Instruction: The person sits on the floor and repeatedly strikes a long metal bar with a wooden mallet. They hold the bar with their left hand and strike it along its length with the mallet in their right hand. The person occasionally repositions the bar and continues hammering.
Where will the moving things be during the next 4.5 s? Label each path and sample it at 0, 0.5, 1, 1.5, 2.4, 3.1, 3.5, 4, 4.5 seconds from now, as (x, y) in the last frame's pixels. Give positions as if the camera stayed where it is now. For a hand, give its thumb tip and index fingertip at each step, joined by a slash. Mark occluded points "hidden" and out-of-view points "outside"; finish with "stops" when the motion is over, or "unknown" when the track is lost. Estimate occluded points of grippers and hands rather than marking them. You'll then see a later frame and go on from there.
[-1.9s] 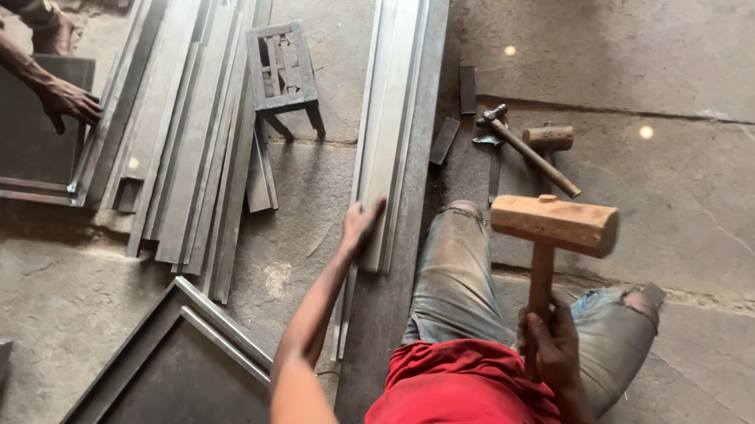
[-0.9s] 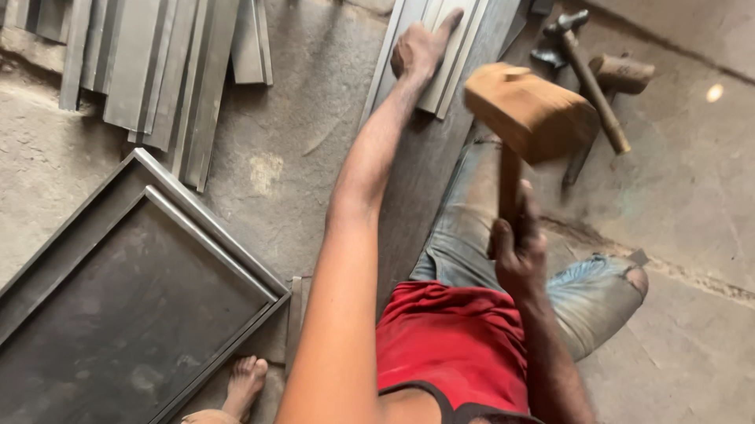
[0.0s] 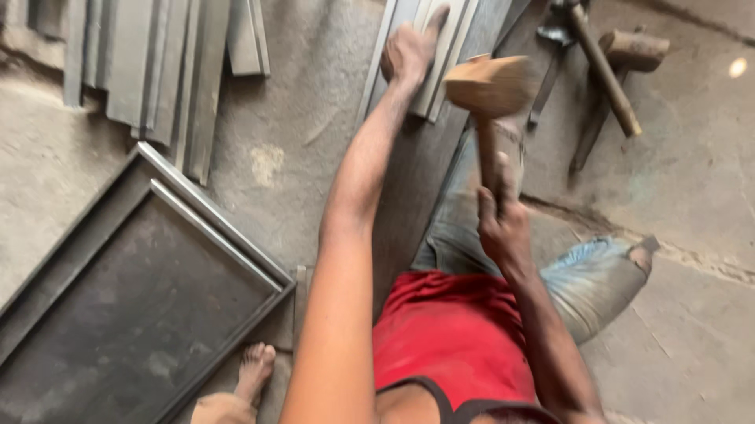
light wooden mallet: (488, 100) (511, 116) (521, 90) (467, 105) (473, 85) (457, 93) (544, 126) (468, 90) (534, 101)
long folded metal bar: (445, 53) (437, 64) (431, 70) (428, 71) (422, 60) (418, 71) (428, 74) (419, 81) (417, 88)
left hand: (448, 15)/(424, 42) (430, 33)/(411, 65) (420, 49)/(404, 82) (416, 76)/(396, 103) (405, 95)/(389, 122) (400, 57)/(374, 77) (419, 43)/(406, 77) (405, 55)/(396, 89) (399, 70)/(391, 100)
right hand: (495, 199)/(520, 167) (488, 195)/(514, 162) (492, 188)/(519, 150) (490, 190)/(514, 158) (492, 170)/(510, 135) (467, 171)/(483, 140) (491, 194)/(508, 161) (483, 181)/(505, 141) (488, 182)/(508, 143)

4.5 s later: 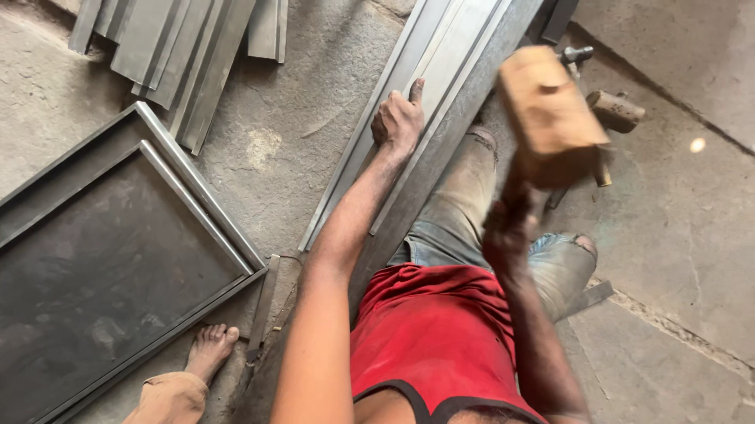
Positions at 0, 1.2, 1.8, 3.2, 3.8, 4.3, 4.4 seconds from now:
light wooden mallet: (547, 130) (559, 85) (571, 79) (504, 72) (518, 63) (589, 70) (523, 67)
long folded metal bar: (434, 104) (425, 114) (423, 117) (433, 108) (437, 89) (431, 107) (430, 106)
left hand: (421, 83)/(406, 110) (405, 116)/(386, 133) (395, 136)/(382, 156) (428, 90)/(392, 103) (439, 80)/(412, 110) (430, 97)/(401, 121) (429, 99)/(398, 122)
right hand: (493, 195)/(518, 163) (506, 175)/(521, 151) (511, 170)/(526, 148) (495, 152)/(512, 134) (509, 158)/(534, 128) (524, 157)/(555, 125) (514, 160)/(541, 128)

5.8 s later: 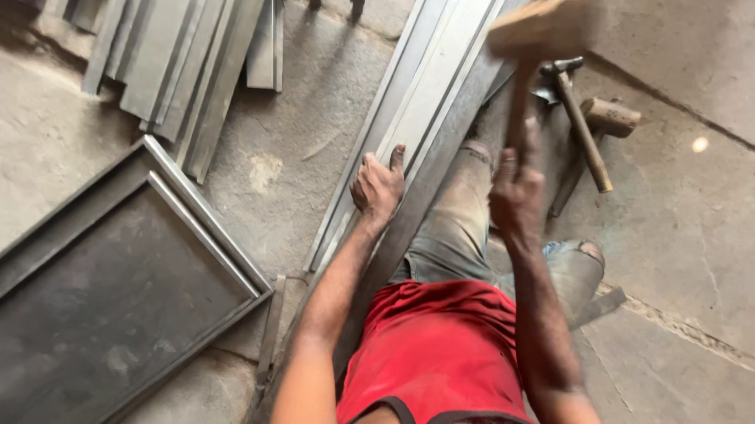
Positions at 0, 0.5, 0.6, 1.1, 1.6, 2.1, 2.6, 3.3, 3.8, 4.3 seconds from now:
light wooden mallet: (537, 41) (568, 67) (501, 57) (576, 46) (541, 23) (595, 27) outside (600, 13) outside (593, 4)
left hand: (402, 144)/(373, 160) (397, 156)/(368, 173) (397, 156)/(367, 171) (394, 166)/(363, 178) (395, 168)/(362, 177) (393, 173)/(361, 182) (393, 177)/(359, 187) (390, 189)/(359, 197) (391, 191)/(358, 198) (389, 195)/(357, 201)
right hand: (507, 155)/(528, 129) (506, 151)/(534, 117) (505, 149)/(531, 115) (515, 136)/(528, 116) (524, 125)/(544, 97) (528, 113)/(537, 96) (539, 98)/(572, 67) (560, 80)/(596, 47) (548, 73)/(582, 42) (565, 46)/(600, 12)

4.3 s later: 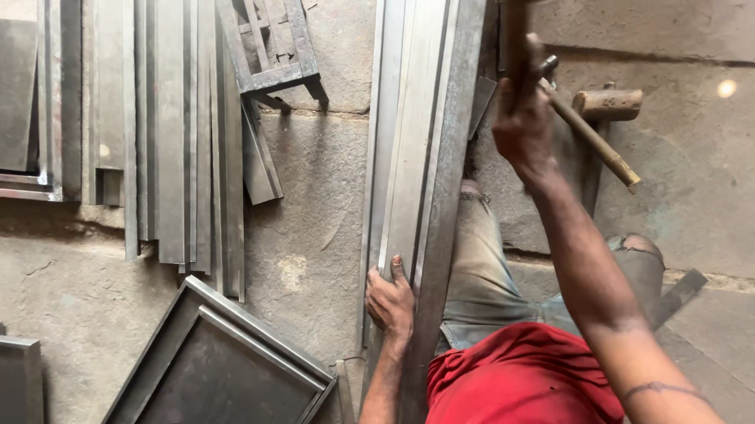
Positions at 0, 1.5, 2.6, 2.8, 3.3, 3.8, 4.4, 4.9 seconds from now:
light wooden mallet: (514, 29) outside outside outside outside outside (570, 257) (634, 268)
long folded metal bar: (407, 183) (405, 164) (400, 153) (402, 152) (403, 151) (401, 163) (390, 157) (447, 186)
left hand: (398, 258)/(375, 268) (391, 264)/(366, 277) (390, 276)/(365, 287) (390, 279)/(363, 289) (392, 278)/(364, 286) (399, 279)/(361, 288) (347, 283)/(309, 268) (361, 191)/(314, 174)
right hand: (505, 75)/(526, 33) outside outside outside outside (507, 24)/outside (490, 214)/(509, 184) (537, 206)/(552, 153)

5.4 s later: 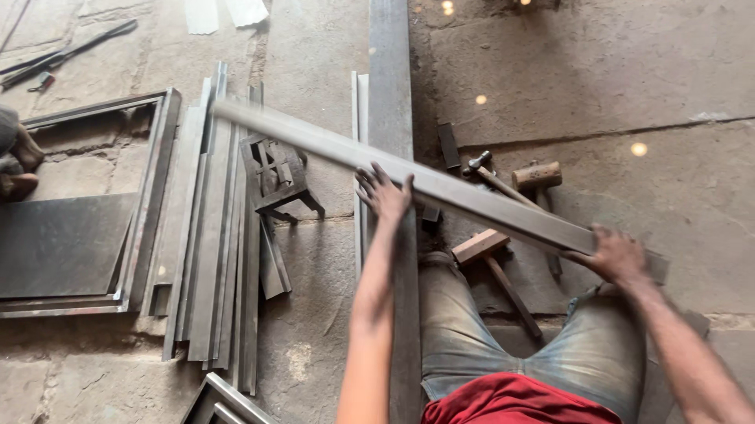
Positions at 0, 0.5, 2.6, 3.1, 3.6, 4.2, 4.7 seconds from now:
light wooden mallet: (486, 254) (486, 254) (407, 240) (414, 239) (398, 249) (399, 247) (408, 238)
long folded metal bar: (436, 188) (415, 148) (429, 207) (433, 213) (439, 217) (432, 221) (426, 228)
left hand: (413, 176)/(368, 167) (432, 204)/(380, 191) (414, 173)/(415, 181) (413, 177)/(416, 186) (418, 182)/(422, 190) (407, 183)/(416, 190) (406, 192)/(408, 207)
right hand: (561, 254)/(590, 223) (417, 266)/(447, 230) (450, 289)/(437, 257) (464, 292)/(453, 261) (459, 289)/(450, 258) stops

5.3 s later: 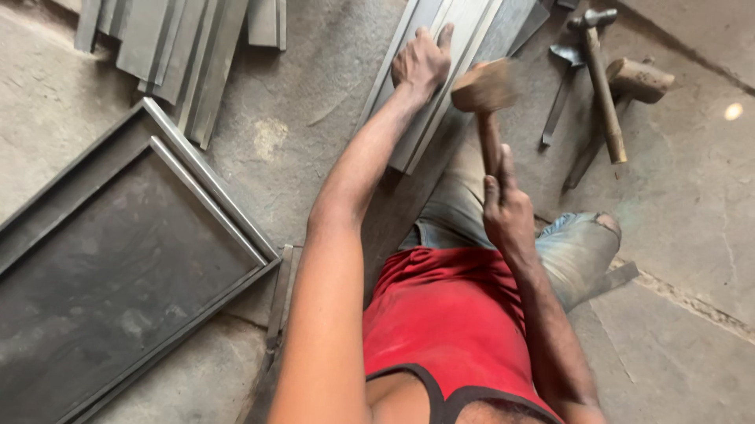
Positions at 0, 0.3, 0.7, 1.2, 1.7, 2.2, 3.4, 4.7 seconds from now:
light wooden mallet: (485, 100) (495, 84) (551, 74) (500, 66) (494, 70) (544, 64) (487, 78) (533, 43)
long folded metal bar: (446, 80) (442, 85) (446, 85) (443, 79) (437, 71) (439, 81) (428, 100) (425, 108)
left hand: (454, 23)/(432, 40) (450, 25)/(429, 38) (442, 39)/(426, 58) (437, 47)/(418, 61) outside/(445, 25) (457, 4)/(435, 39) (441, 40)/(422, 73) (419, 84)/(394, 104)
right hand: (500, 181)/(522, 147) (499, 172)/(526, 137) (514, 168)/(545, 134) (496, 148)/(519, 112) (491, 158)/(515, 124) (509, 164)/(533, 131) (506, 161)/(533, 125) (513, 146)/(538, 112)

